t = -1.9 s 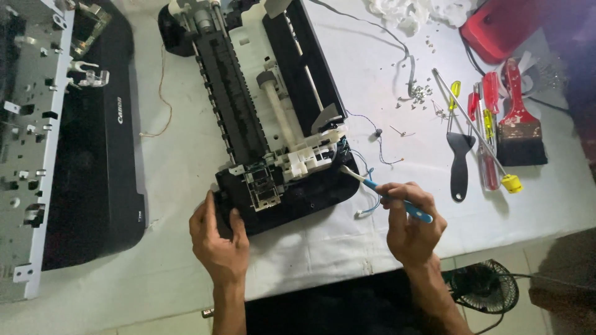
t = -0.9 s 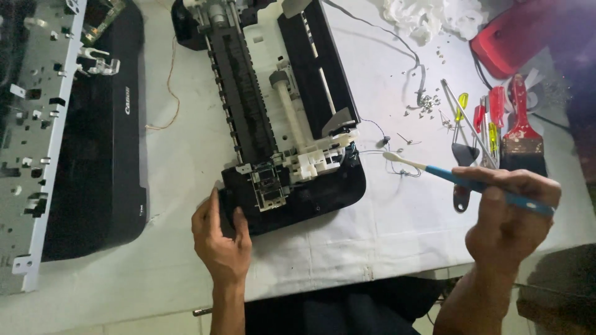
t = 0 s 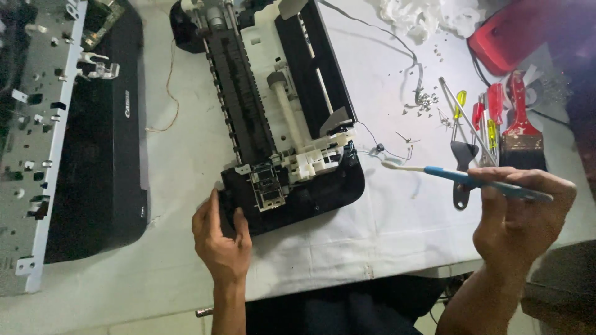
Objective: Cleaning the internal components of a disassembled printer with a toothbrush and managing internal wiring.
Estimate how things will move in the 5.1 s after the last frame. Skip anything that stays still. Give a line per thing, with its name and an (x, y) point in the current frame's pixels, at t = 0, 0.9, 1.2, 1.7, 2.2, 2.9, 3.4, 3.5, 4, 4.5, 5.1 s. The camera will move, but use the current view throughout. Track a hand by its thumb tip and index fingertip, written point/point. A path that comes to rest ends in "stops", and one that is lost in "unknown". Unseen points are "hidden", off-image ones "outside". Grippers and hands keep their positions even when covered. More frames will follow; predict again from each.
blue and white toothbrush: (466, 179) (489, 190) (468, 192) (438, 204) (388, 236) (378, 274) (427, 222) (435, 147) (402, 63) (447, 142) (439, 208)
black printer base with rollers: (276, 113) (275, 109) (273, 111) (274, 116) (280, 117) (301, 122) (290, 112) (291, 111) (286, 111) (291, 137) (280, 148)
left hand: (237, 211)/(213, 192) (236, 214)/(213, 192) (234, 215)/(216, 191) (224, 217)/(204, 193) (233, 221)/(207, 196) (207, 191)/(199, 156) (191, 161)/(181, 130) (192, 169)/(167, 151) (215, 181)/(167, 173) (174, 161)/(163, 143) (145, 137)/(164, 140)
right hand: (492, 183)/(522, 183) (523, 187)/(540, 188) (509, 168)/(517, 166) (471, 179)/(474, 173) (351, 189)/(374, 201) (333, 225)/(347, 232) (382, 168)/(377, 171) (413, 91)/(408, 95) (381, 12)/(396, 35) (424, 88)/(428, 112) (413, 151)/(425, 173)

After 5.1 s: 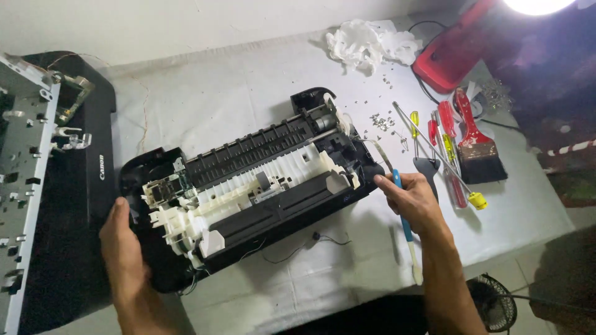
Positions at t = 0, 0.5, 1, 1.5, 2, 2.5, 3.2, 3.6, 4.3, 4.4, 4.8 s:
blue and white toothbrush: (407, 228) (413, 160) (422, 147) (415, 207) (406, 190) (472, 157) (413, 180) (479, 182) (477, 174) (399, 157) (431, 161)
black printer base with rollers: (250, 191) (254, 190) (259, 186) (259, 179) (257, 161) (257, 159) (257, 159) (258, 159) (255, 158) stops
left hand: (121, 198)/(141, 197) (129, 189)/(144, 190) (133, 182)/(144, 182) (131, 183)/(124, 178) (137, 184)/(135, 173) (138, 188)/(134, 177) (144, 191)/(136, 181) (143, 195)/(136, 181) (145, 194)/(134, 181) (143, 195)/(133, 181) (146, 193)/(138, 181)
right hand: (376, 177)/(389, 196) (392, 163)/(386, 152) (406, 154)/(412, 152) (380, 179)/(379, 193) (377, 160)/(376, 168) (505, 129)/(472, 124) (429, 160)/(405, 178) (520, 169)/(479, 179) (510, 165)/(484, 180) (415, 156)/(403, 156) (443, 161)/(431, 160)

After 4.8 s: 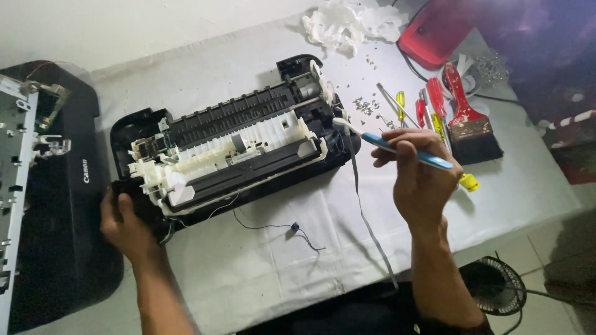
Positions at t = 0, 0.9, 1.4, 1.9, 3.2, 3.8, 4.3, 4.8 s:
blue and white toothbrush: (391, 145) (376, 181) (329, 200) (362, 206) (267, 188) (249, 174) (276, 150) (281, 219)
black printer base with rollers: (231, 152) (236, 150) (228, 149) (223, 153) (221, 154) (196, 154) (178, 159) (197, 159)
left hand: (123, 195)/(117, 183) (121, 192)/(114, 183) (120, 196)/(95, 189) (231, 188)/(235, 177) (235, 180)/(237, 174) (180, 203)/(164, 193) (142, 218)/(152, 200) (173, 207)/(167, 190)
right hand: (401, 145)/(394, 143) (385, 167)/(375, 184) (322, 205)/(321, 204) (374, 207)/(368, 208) (260, 188)/(258, 191) (241, 173)/(238, 174) (270, 146)/(275, 151) (292, 219)/(294, 218)

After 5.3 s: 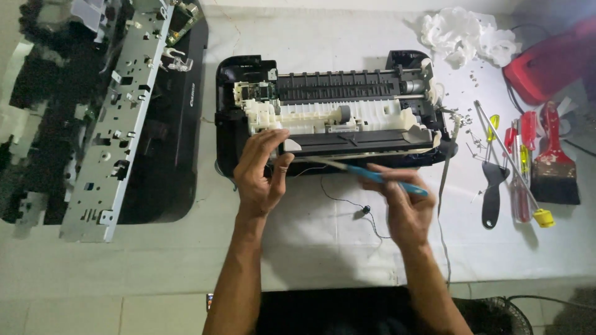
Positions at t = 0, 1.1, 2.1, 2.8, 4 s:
blue and white toothbrush: (365, 173) (475, 173) (513, 188) (426, 225) (422, 215)
left hand: (294, 155)/(289, 135) (295, 154)/(289, 134) (305, 155)/(298, 135) (321, 189)/(309, 171) (302, 177)/(304, 174)
right hand: (387, 179)/(379, 175) (487, 170)/(475, 163) (540, 178)/(517, 179) (436, 252)/(436, 239) (433, 231)/(433, 215)

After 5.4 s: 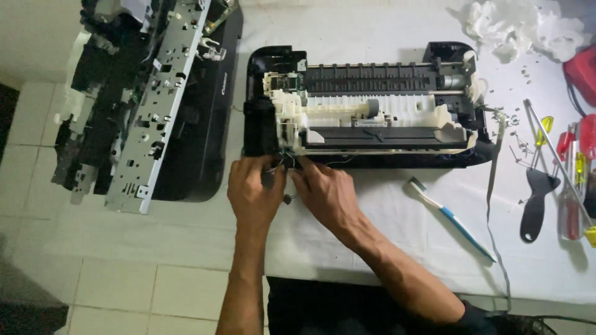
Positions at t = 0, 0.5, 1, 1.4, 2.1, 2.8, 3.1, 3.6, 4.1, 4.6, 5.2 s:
thin black wire with ferrite bead: (287, 198) (285, 196) (304, 182) (328, 162) (337, 161) (340, 166) (350, 168) (352, 168) (342, 183) (363, 179) (312, 217)
blue and white wire bundle: (277, 167) (279, 158) (234, 177) (254, 191) stops
left hand: (280, 164)/(271, 159) (278, 162)/(279, 163) (281, 188)/(273, 177) (304, 174)/(297, 161) (311, 164)/(307, 162) (325, 173)/(320, 177) (314, 176)/(314, 176) (333, 164)/(329, 163) (330, 181)/(327, 177) (351, 174)/(351, 168) (377, 174)/(373, 173)
right hand: (294, 173)/(301, 163) (294, 166)/(296, 162) (328, 189)/(327, 185) (324, 188)/(314, 170) (326, 183)/(317, 159) (327, 191)/(322, 168) (332, 187)/(331, 175) (340, 187)/(338, 176) (345, 184)/(344, 177) (361, 182)/(365, 174) (363, 190)/(366, 186)

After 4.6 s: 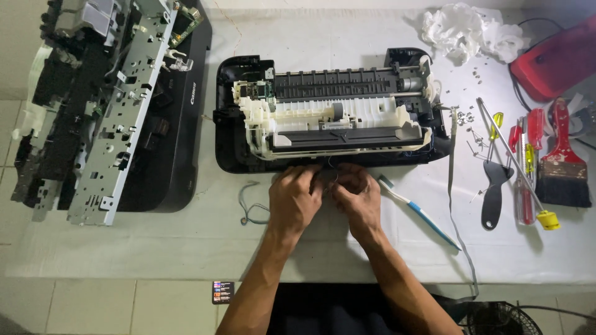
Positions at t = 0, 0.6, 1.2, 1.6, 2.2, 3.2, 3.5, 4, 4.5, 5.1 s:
thin black wire with ferrite bead: (332, 179) (285, 219) (326, 228) (327, 235) (341, 235) (335, 236) (334, 237) (330, 240) (327, 240) (339, 244)
blue and white wire bundle: (249, 207) (249, 207) (273, 223) (279, 226) (288, 232) (289, 231) (289, 232) (289, 230) (332, 221) (336, 223)
left hand: (321, 175)/(320, 169) (344, 173)/(341, 172) (333, 189)/(338, 184) (331, 180)/(322, 170) (343, 161)/(343, 159) (341, 158)/(341, 159) (340, 164)/(341, 166) (338, 165)/(337, 161) (330, 165)/(330, 166) (349, 174)/(340, 178)
right hand: (330, 182)/(335, 174) (335, 191)/(337, 186) (356, 181)/(352, 181) (350, 183)/(348, 185) (343, 192)/(348, 194) (349, 192)/(349, 192) (348, 193)/(348, 191) (349, 194)/(348, 192) (350, 192)/(350, 192) (339, 209)/(342, 199)

